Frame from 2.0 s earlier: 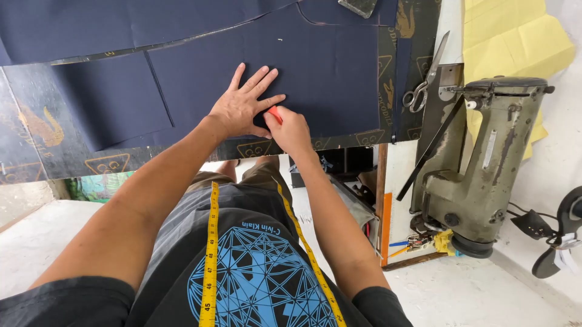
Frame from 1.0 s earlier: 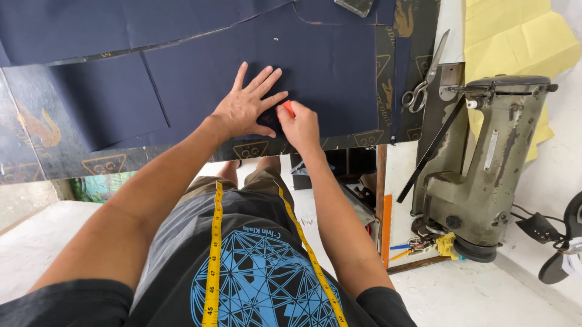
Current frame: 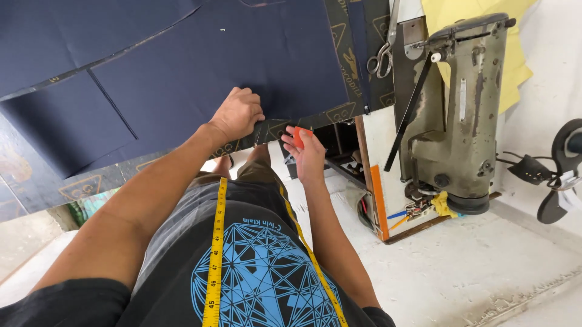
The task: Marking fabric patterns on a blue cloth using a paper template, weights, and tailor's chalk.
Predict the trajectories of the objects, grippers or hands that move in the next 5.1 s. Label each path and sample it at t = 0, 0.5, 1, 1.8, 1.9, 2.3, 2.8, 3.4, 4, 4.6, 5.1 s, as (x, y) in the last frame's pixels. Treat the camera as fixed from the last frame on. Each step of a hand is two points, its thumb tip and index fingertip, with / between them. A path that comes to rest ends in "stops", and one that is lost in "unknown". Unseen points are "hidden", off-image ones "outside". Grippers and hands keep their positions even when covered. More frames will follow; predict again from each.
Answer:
orange tailor's chalk: (300, 137) (307, 130) (295, 131) (281, 126) (281, 120) (271, 113) (235, 111) (249, 108) (332, 88) (399, 82) (397, 84)
cut navy fabric piece: (186, 82) (186, 82) (185, 83) (188, 81) (188, 81) (173, 85) (174, 79) (174, 79) (174, 79) (185, 84) (196, 81)
left hand: (266, 118)/(256, 118) (264, 117)/(256, 119) (264, 116)/(256, 119) (259, 93)/(256, 96) (234, 65)/(234, 68) (226, 114)/(227, 89) (224, 129)/(226, 87) (224, 129)/(224, 84) (227, 98)/(214, 61) (227, 1)/(223, 5) (314, 104)/(312, 101)
right hand: (301, 130)/(296, 128) (307, 125)/(306, 122) (296, 125)/(292, 121) (280, 119)/(281, 105) (281, 114)/(277, 102) (264, 111)/(265, 116) (227, 112)/(236, 116) (240, 109)/(250, 117) (323, 86)/(326, 89) (399, 83)/(419, 75) (341, 69)/(334, 79)

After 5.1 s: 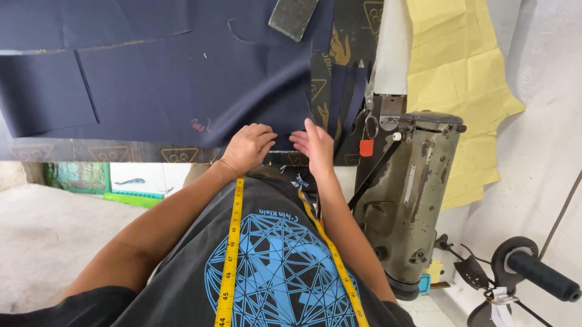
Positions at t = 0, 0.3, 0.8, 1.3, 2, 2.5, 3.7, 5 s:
cut navy fabric piece: (168, 86) (171, 89) (169, 90) (171, 91) (169, 93) (181, 96) (213, 94) outside
left hand: (275, 142)/(274, 138) (232, 144)/(231, 140) (225, 143)/(222, 142) (227, 142)/(221, 142) (222, 132)/(218, 135) (139, 113)/(124, 104) (124, 99)/(86, 84) (264, 99)/(264, 89)
right hand: (307, 119)/(304, 125) (308, 129)/(309, 131) (314, 136)/(313, 141) (313, 135)/(310, 140) (311, 129)/(308, 137) (310, 144)/(312, 144) (279, 104)/(306, 109) outside

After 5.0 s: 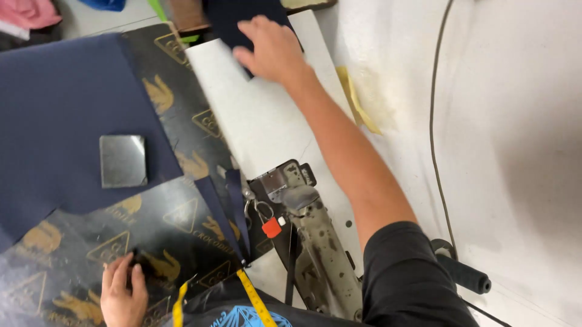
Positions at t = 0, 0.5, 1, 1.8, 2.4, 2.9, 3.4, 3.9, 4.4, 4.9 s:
cut navy fabric piece: (247, 23) (246, 64) stops
large navy cloth: (59, 127) (59, 127) (59, 127) (59, 127) (59, 127) (59, 127) (59, 127) (59, 127) (59, 127) outside
yellow paper template: (357, 102) (355, 99) (326, 147) outside (357, 265) stops
square metal weight: (123, 161) (123, 161) (123, 161) (123, 161) (123, 161) (115, 147) (254, 114) (269, 128) stops
irregular grey weight: hidden hidden hidden hidden outside outside outside (248, 111) (238, 125) (238, 125)
navy fabric scrap strips: (227, 211) (227, 211) (227, 211) (227, 211) (227, 211) (227, 211) (227, 211) (229, 198) (239, 270) hidden
left hand: (135, 266)/(131, 255) (137, 261)/(135, 249) (104, 259)/(105, 242) (371, 257)/(395, 235) (61, 276)/(54, 265) unknown
right hand: (238, 50)/(241, 23) (373, 108)/(370, 105) (357, 168)/(362, 160) outside (201, 246)/(208, 216) (81, 179)/(102, 141) (235, 128)/(254, 110) (219, 233)/(232, 220) (251, 304)/(257, 298) (267, 238)/(276, 226)

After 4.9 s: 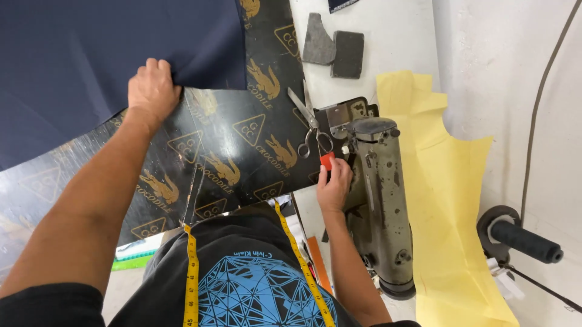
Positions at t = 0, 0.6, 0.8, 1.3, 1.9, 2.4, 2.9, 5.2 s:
large navy cloth: (100, 50) (51, 61) (41, 80) (75, 14) (45, 57) (100, 108) (102, 110) (109, 104)
metal scissors: (312, 125) (316, 111) (317, 118) stops
left hand: (176, 90)/(165, 74) (173, 83)/(160, 76) (191, 69)/(181, 65) unknown
right hand: (322, 166)/(333, 156) (304, 108)/(313, 98) (182, 143)/(190, 123) (47, 125)/(66, 125) (188, 120)/(167, 90) (217, 187)/(218, 158) (240, 137)/(267, 108) (274, 286)/(286, 283)

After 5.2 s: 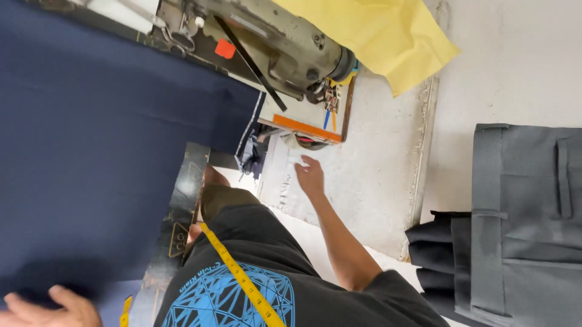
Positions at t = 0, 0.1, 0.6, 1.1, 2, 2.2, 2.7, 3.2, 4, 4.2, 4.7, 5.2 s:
blue smartphone: hidden hidden hidden hidden (281, 204) (325, 168) (342, 131) (333, 112) (335, 111) (335, 114) (330, 119) (330, 119)
left hand: (64, 283)/(19, 288) (70, 271)/(33, 271) (97, 275)/(71, 276) (110, 298)/(88, 293) (129, 310)/(113, 300) (127, 307)/(112, 297) (114, 303)/(103, 289) (112, 296)/(98, 285) (112, 292)/(95, 282) (110, 295)/(93, 285) (101, 314)/(74, 318) outside
right hand: (296, 165)/(301, 157) (299, 172)/(302, 166) (275, 199)/(276, 208) (202, 218)/(206, 214) (289, 217)/(283, 200) (321, 176)/(324, 174) (330, 137)/(348, 140) (320, 119)/(345, 121) (322, 121)/(343, 121) (323, 126)/(346, 124) (197, 163)/(194, 139) (144, 148)/(127, 123)

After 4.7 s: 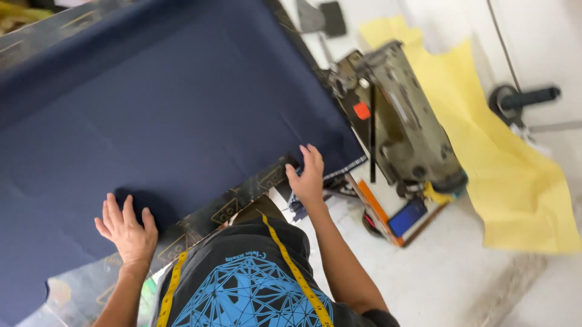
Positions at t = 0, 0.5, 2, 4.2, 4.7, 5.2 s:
yellow paper template: (477, 141) (477, 141) (477, 141) hidden (91, 164) (139, 162)
left hand: (145, 212)/(130, 199) (99, 249)/(67, 249) (170, 155)/(168, 144) unknown
right hand: (291, 165)/(302, 148) (268, 129)/(273, 107) (417, 22)/(429, 5) outside (241, 134)/(251, 130) (267, 101)/(274, 98)

